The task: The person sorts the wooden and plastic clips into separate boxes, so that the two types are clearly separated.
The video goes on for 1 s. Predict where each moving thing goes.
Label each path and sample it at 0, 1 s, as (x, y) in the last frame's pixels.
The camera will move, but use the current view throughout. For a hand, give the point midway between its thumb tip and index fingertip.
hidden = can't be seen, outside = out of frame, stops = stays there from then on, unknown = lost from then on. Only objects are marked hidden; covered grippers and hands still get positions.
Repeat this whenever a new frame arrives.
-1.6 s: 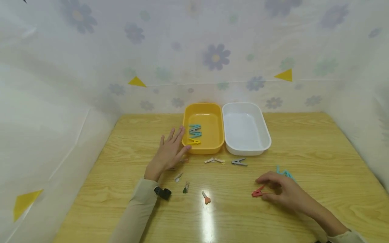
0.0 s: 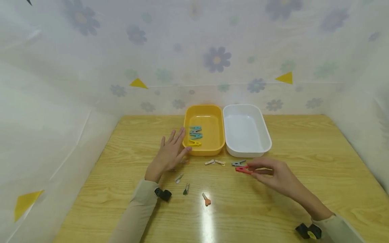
red plastic clip: (244, 169) (228, 147)
right hand: (251, 171) (236, 151)

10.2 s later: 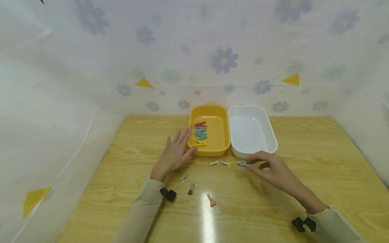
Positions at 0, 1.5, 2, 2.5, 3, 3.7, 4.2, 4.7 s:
gray plastic clip: (244, 164) (219, 139) (217, 139) (215, 136) stops
right hand: (249, 166) (222, 139) (219, 138) (217, 136) (216, 133) stops

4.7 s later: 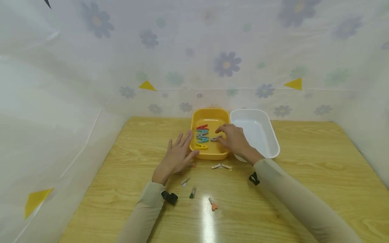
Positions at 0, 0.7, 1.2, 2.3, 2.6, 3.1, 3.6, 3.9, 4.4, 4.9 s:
light blue plastic clip: hidden hidden hidden (299, 191) (299, 191) (299, 191) (301, 189) (304, 187) (302, 180) (294, 173)
right hand: (218, 136) (227, 145) (242, 151) (285, 169) (296, 178) (302, 190) (302, 194) (306, 192) (307, 182) (299, 175)

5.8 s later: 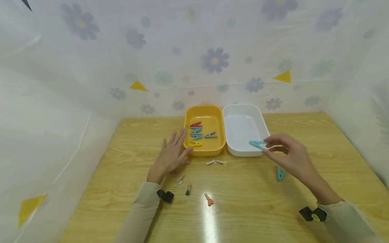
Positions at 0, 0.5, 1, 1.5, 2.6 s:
light blue plastic clip: (258, 144) (244, 135) (233, 133) (226, 129) (213, 123)
right hand: (266, 147) (251, 138) (240, 135) (232, 132) (219, 122)

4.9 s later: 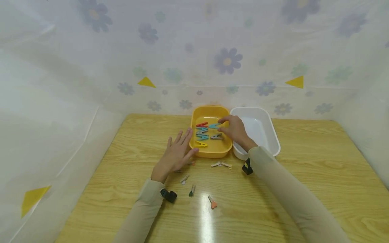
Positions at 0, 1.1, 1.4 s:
right hand: (220, 126) (225, 124) (229, 127)

